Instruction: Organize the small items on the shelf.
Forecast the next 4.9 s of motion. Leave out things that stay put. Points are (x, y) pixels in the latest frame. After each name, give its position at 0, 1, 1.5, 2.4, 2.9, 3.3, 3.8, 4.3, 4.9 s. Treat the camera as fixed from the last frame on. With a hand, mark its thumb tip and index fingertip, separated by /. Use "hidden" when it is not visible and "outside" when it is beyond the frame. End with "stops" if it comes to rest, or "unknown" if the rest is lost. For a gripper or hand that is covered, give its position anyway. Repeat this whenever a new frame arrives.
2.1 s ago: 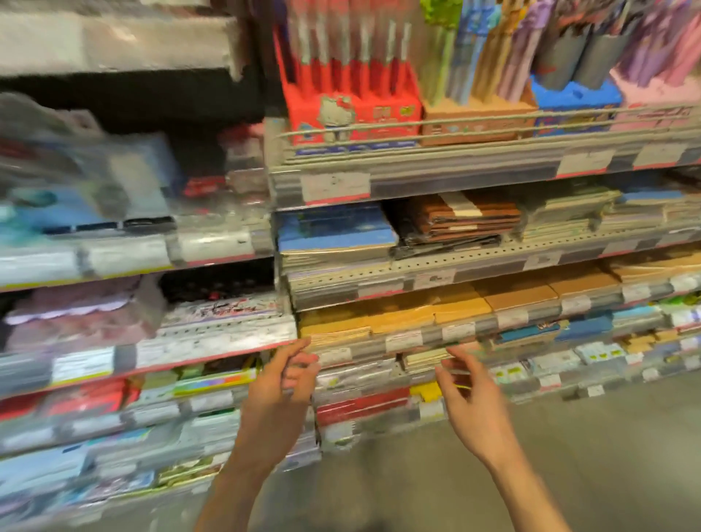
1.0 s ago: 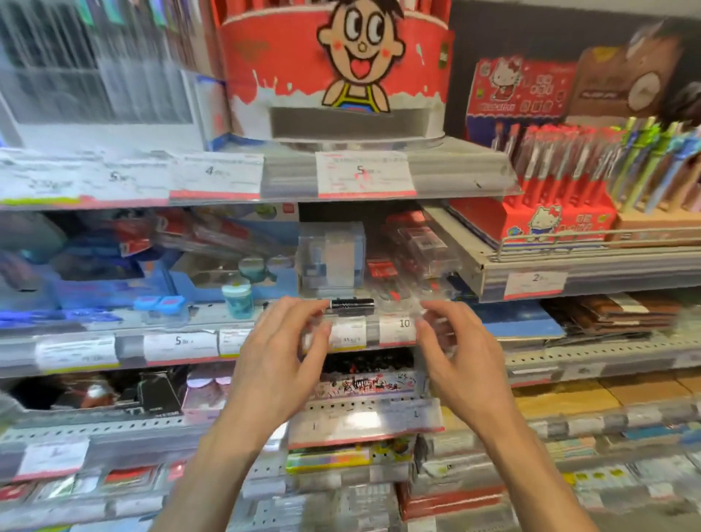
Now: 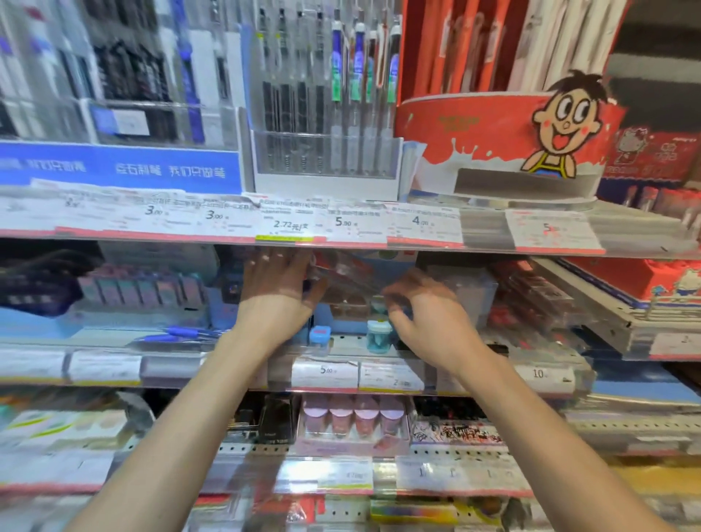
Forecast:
clear plastic case with red label: (350, 272) (357, 277) (358, 266) (493, 311) (539, 286) stops
clear plastic case with red label: (313, 272) (313, 272) (313, 272) (313, 272) (313, 272) (313, 272) (313, 272) (313, 272) (351, 285)
left hand: (321, 282)/(306, 260) (312, 276)/(308, 270) (313, 287)/(305, 279) (454, 314)/(451, 279) (452, 313)/(449, 282) (448, 311)/(452, 279) (449, 311)/(455, 277) (438, 310)/(439, 282) (315, 296)/(321, 271)
right hand: (392, 304)/(382, 291) (394, 299)/(374, 288) (412, 300)/(382, 277) (563, 339)/(554, 306) (577, 322)/(579, 297) (527, 349)/(521, 313) (518, 335)/(510, 310) (516, 318)/(519, 300) (405, 318)/(400, 316)

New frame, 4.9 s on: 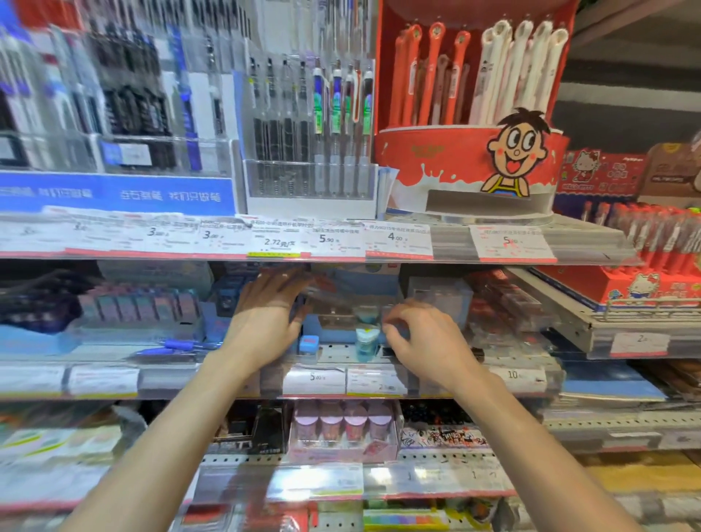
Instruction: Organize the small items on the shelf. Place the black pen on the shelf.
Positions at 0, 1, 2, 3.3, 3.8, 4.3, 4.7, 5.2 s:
clear plastic case with red label: (337, 296) (346, 303) (494, 287) (514, 298) stops
black marker pen: (475, 354) (475, 354) (475, 354) (475, 354) (446, 352) (436, 354) (438, 350) (446, 351)
left hand: (304, 308)/(309, 284) (317, 314)/(309, 298) (419, 314)/(421, 286) (398, 322)/(403, 311) (414, 356)/(401, 348) (404, 356)/(393, 347) (407, 358)/(397, 350) (420, 352)/(406, 353)
right hand: (388, 325)/(384, 324) (388, 313)/(385, 290) (521, 318)/(532, 307) (495, 323)/(498, 313) (458, 352)/(451, 332) (460, 356)/(453, 347) stops

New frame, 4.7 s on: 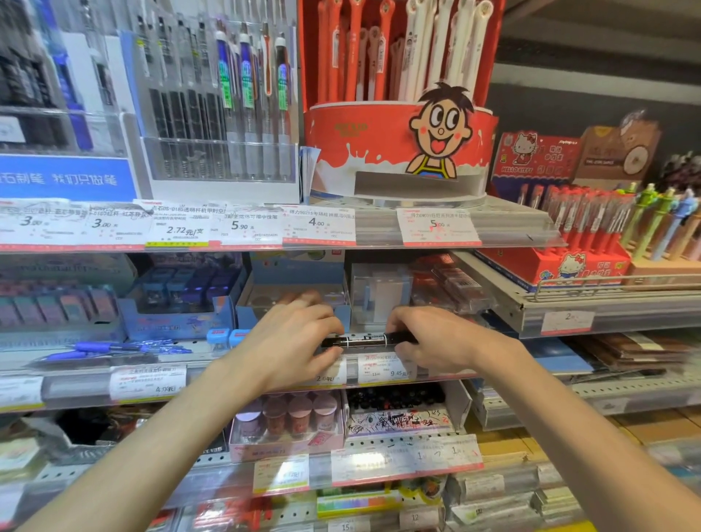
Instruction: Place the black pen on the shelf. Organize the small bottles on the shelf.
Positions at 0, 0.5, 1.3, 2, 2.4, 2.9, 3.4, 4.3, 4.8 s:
black marker pen: (363, 340) (371, 340) (375, 365) (431, 476) (434, 455) hidden hidden hidden hidden
left hand: (341, 348)/(334, 340) (354, 342)/(344, 342) (352, 373)/(352, 352) (399, 474)/(398, 459) (395, 446)/(379, 416) (349, 444)/(347, 411) (346, 444)/(348, 408) (354, 455)/(346, 432) (287, 475)/(293, 448)
right hand: (398, 344)/(391, 332) (398, 343)/(390, 331) (402, 367)/(394, 350) (463, 482)/(446, 459) (457, 474)/(448, 464) (417, 390)/(420, 400) (408, 397)/(410, 402) (420, 456)/(416, 436) (380, 473)/(381, 456)

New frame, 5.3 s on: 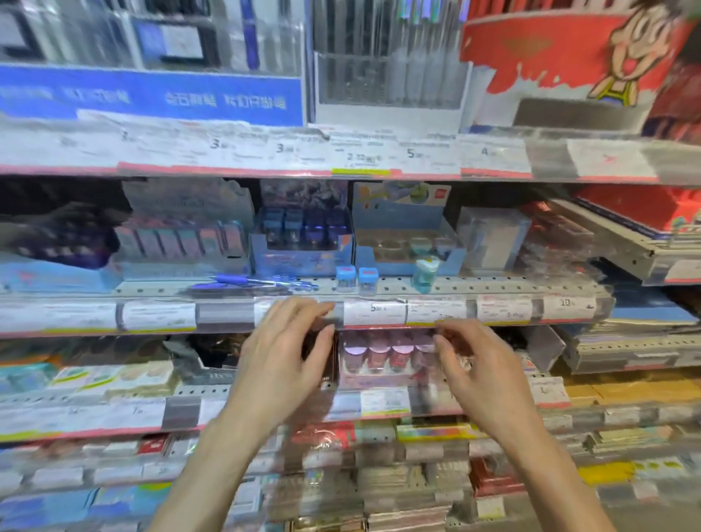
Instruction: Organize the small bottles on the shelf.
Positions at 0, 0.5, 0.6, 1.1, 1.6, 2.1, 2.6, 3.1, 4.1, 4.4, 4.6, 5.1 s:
small teal bottle: (425, 273) (422, 275) (424, 274) (410, 244) (403, 239) (396, 246) stops
small blue-capped bottle: (368, 279) (368, 279) (368, 279) (368, 279) (368, 279) (368, 279) (368, 278) (365, 261) (300, 230) (288, 230) stops
small blue-capped bottle: (346, 276) (346, 276) (346, 276) (346, 276) (346, 276) (346, 276) (346, 276) (346, 276) (346, 276) (346, 276) (346, 276) (332, 266)
left hand: (328, 329)/(328, 307) (331, 298)/(328, 285) (330, 297)/(329, 285) (333, 297)/(328, 290) (334, 296)/(327, 292) (334, 297)/(328, 292) (316, 294)/(313, 282) (298, 298)/(285, 291) (299, 296)/(287, 290) (299, 296)/(286, 292) (300, 295)/(287, 290) (275, 295)/(259, 288)
right hand: (439, 343)/(435, 329) (421, 271)/(423, 256) (422, 273)/(421, 258) (410, 244)/(405, 229) (392, 242)/(403, 235) (401, 252)/(395, 241) (372, 267)/(369, 258) (368, 256)/(363, 248) (294, 230)/(290, 227) (332, 234)/(322, 234) (345, 252)/(342, 252) (328, 260)/(327, 256)

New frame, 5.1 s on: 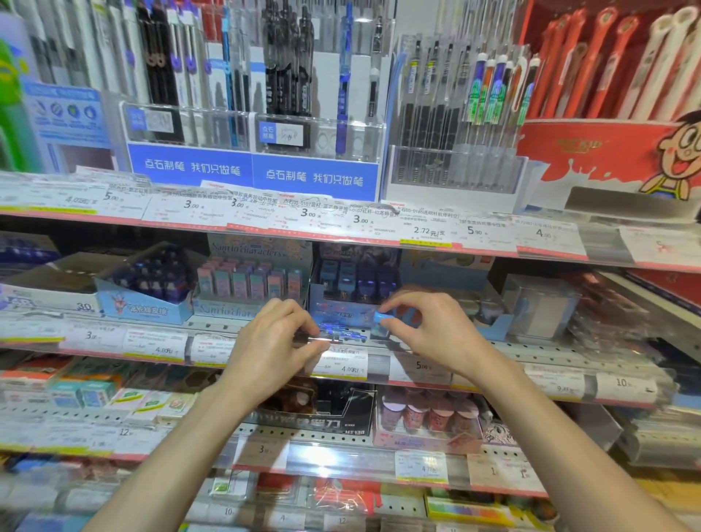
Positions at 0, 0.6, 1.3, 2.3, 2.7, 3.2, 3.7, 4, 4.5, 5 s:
small blue-capped bottle: (382, 321) (336, 270) (329, 282) stops
right hand: (381, 316)/(379, 311) (335, 265)/(330, 262) (329, 281)/(326, 276) (326, 275)/(325, 278) (329, 280)/(327, 279) (326, 275)/(326, 280) (328, 273)/(325, 277) (327, 278)/(324, 283) (329, 284)/(323, 284) (350, 291)/(347, 282)

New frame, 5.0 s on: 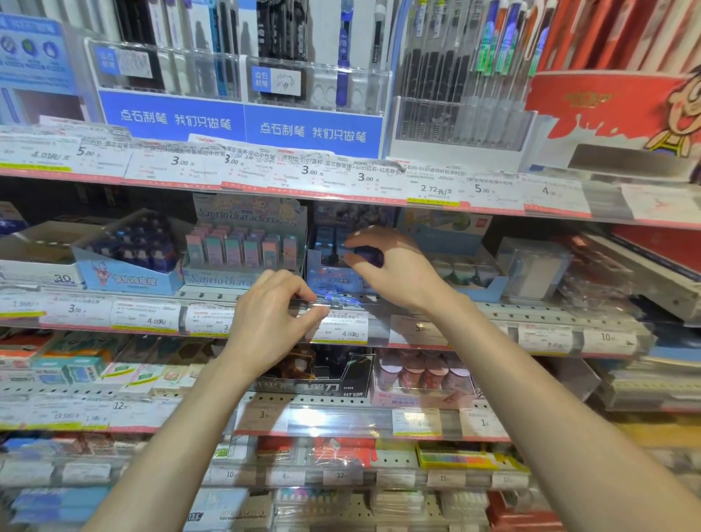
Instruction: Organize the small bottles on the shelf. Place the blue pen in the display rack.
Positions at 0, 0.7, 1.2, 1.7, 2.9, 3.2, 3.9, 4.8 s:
blue pen: (334, 298) (334, 298) (334, 298) (298, 292) (301, 281) (277, 267) (296, 70) outside
left hand: (329, 309)/(311, 303) (343, 358)/(341, 340) (283, 354)/(285, 336) (256, 286)/(262, 272) (265, 289)/(257, 287) (233, 277)/(225, 275) (247, 115)/(224, 112) (278, 89)/(283, 55)
right hand: (350, 256)/(345, 248) (432, 369)/(431, 346) (415, 370)/(412, 349) (339, 292)/(342, 293) (328, 280)/(339, 281) (313, 271)/(330, 271) (334, 46)/(356, 30) outside

